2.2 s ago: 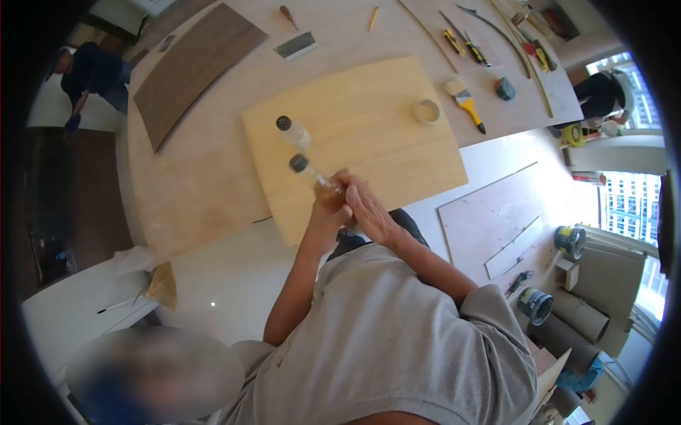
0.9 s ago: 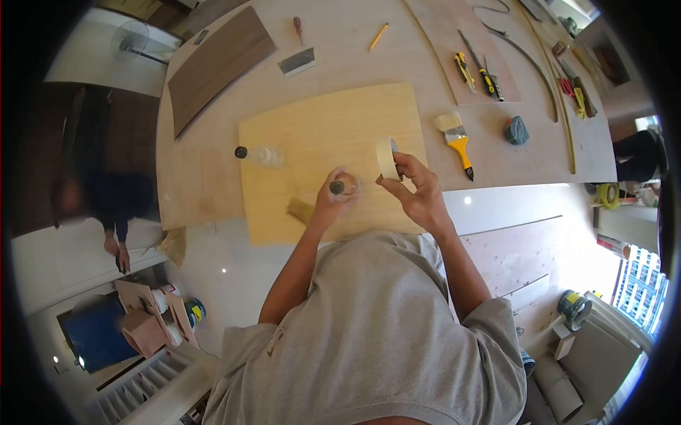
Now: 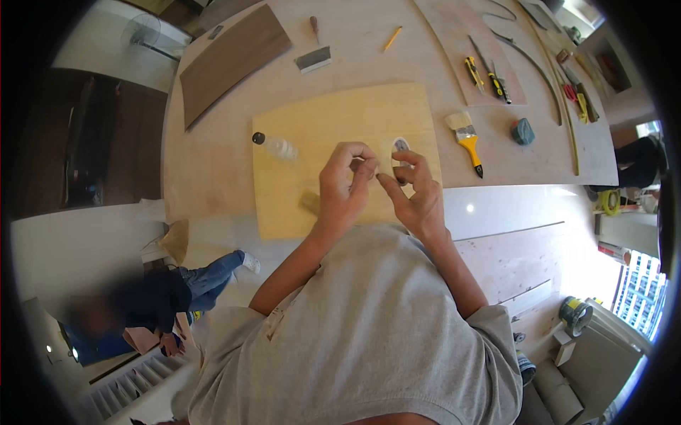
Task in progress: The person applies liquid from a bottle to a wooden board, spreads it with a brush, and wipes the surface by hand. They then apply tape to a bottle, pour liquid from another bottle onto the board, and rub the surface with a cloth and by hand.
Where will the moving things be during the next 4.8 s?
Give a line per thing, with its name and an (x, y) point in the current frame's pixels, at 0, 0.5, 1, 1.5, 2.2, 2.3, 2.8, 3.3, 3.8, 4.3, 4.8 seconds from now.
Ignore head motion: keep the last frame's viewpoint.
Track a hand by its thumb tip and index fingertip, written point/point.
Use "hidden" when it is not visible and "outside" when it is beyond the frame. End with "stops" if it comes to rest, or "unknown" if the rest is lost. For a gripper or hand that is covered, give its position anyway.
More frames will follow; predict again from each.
bottle of amber liquid with black cap: (363, 169) (363, 169) (367, 162) (370, 155) (368, 154) (364, 154) (358, 166) (362, 151) (347, 168) (345, 187) (337, 188)
roll of masking tape: (395, 159) (431, 203) (411, 207) (391, 178) (392, 175) (388, 175) (382, 175) (383, 175) (387, 191) (372, 201) (362, 210)
left hand: (371, 161)/(370, 158) (358, 200)/(331, 163) (378, 185)/(372, 168) (380, 189)/(369, 157) (369, 167)/(367, 158) (364, 167)/(362, 156) (341, 169)/(364, 168) (360, 168)/(348, 154) (365, 204)/(351, 160) (333, 206)/(350, 176) (349, 199)/(347, 191)
right hand: (385, 178)/(400, 156) (429, 196)/(423, 190) (408, 199)/(409, 202) (378, 174)/(389, 180) (374, 171)/(387, 174) (373, 173)/(386, 180) (368, 178)/(380, 169) (365, 168)/(382, 169) (370, 190)/(380, 175) (359, 199)/(363, 189) (346, 207)/(361, 200)

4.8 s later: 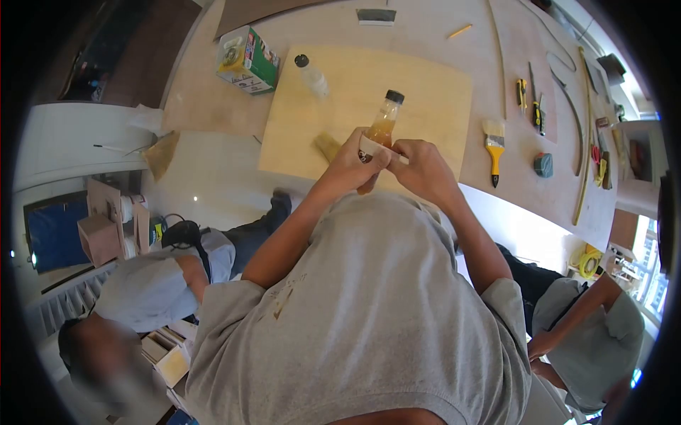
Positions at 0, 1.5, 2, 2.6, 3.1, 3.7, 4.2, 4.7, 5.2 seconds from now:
bottle of amber liquid with black cap: (380, 134) (398, 139) (406, 135) (385, 147) (357, 139) (341, 105) (325, 90) (443, 41) (514, 57)
clear bottle with black cap: (312, 75) (312, 75) (312, 75) (312, 75) (312, 75) (312, 75) (312, 75) (430, 33) (505, 55)
roll of masking tape: (408, 161) (438, 171) (429, 166) (411, 162) (386, 158) (456, 175) (481, 177) (532, 165) (524, 164)
left hand: (387, 149)/(382, 142) (402, 160)/(406, 133) (395, 139)/(413, 126) (389, 150)/(392, 129) (362, 147)/(370, 136) (357, 107)/(351, 104) (323, 60)/(312, 57) (448, 23)/(440, 24) (528, 56)/(518, 52)
right hand: (382, 155)/(393, 156) (415, 175)/(434, 160) (411, 152)/(415, 147) (396, 160)/(397, 163) (365, 167)/(360, 152) (445, 162)/(452, 152) (480, 160)/(484, 153) (530, 161)/(534, 151) (527, 167)/(531, 156)

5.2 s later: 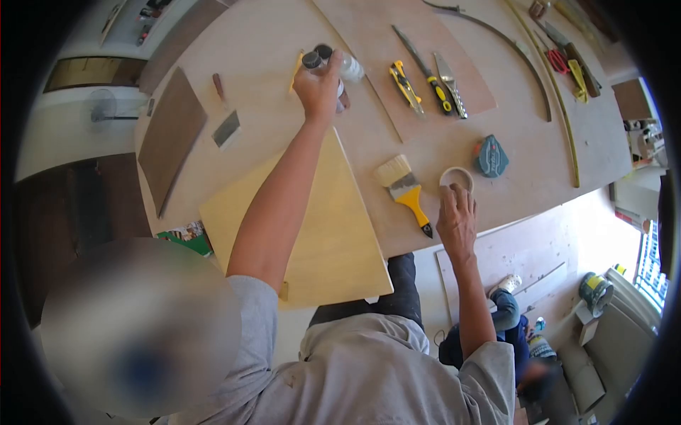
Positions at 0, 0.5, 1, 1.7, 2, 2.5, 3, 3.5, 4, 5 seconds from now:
bottle of amber liquid with black cap: (326, 83) (340, 98) (314, 79) (321, 90) stops
clear bottle with black cap: (343, 64) (390, 74) (390, 74) (367, 109) (328, 201) (291, 268) (321, 315) (374, 149) (388, 132) (388, 132)
roll of masking tape: (456, 182) (470, 191) stops
green rectangular metal can: (186, 238) (186, 238) (186, 238) (186, 238) (184, 245) (176, 245) stops
small yellow-stained cloth: (283, 290) (283, 290) (283, 290) (283, 290) (283, 290) (283, 290) (283, 290) (257, 265) (343, 256) (225, 248)
left hand: (343, 56)/(334, 60) (365, 103)/(342, 86) (339, 84)/(328, 89) (228, 279)/(210, 289) (194, 253)/(184, 262) (187, 259)/(173, 257) (227, 285)/(216, 274) (268, 280)/(260, 261) (350, 292)/(352, 264) (217, 284)/(208, 271)
right hand: (450, 203)/(447, 186) (410, 153)/(422, 135) (428, 63)/(417, 53) (348, 121)/(357, 98) (326, 232)/(329, 191) (288, 287)/(287, 258) (307, 315)/(325, 302) (347, 152)/(379, 127) (363, 140)/(404, 114) (216, 257)/(210, 243)

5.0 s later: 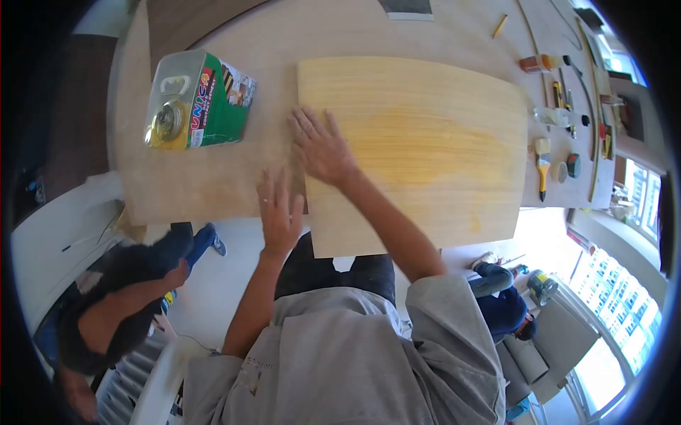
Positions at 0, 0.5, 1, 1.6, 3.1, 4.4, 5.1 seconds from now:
small yellow-stained cloth: (316, 138) (321, 110) (323, 81) (433, 182) (521, 146) (355, 194) (375, 235)
left hand: (299, 197)/(283, 169) (308, 171)/(298, 141) (315, 175)/(310, 149) (363, 104)/(356, 82) (378, 100)/(364, 74) (362, 106)/(359, 89) (285, 171)/(293, 168)
right hand: (301, 147)/(299, 119) (311, 113)/(317, 84) (304, 87)/(312, 59) (413, 187)/(425, 160) (510, 127)/(531, 133) (336, 204)/(348, 174) (351, 235)/(371, 211)

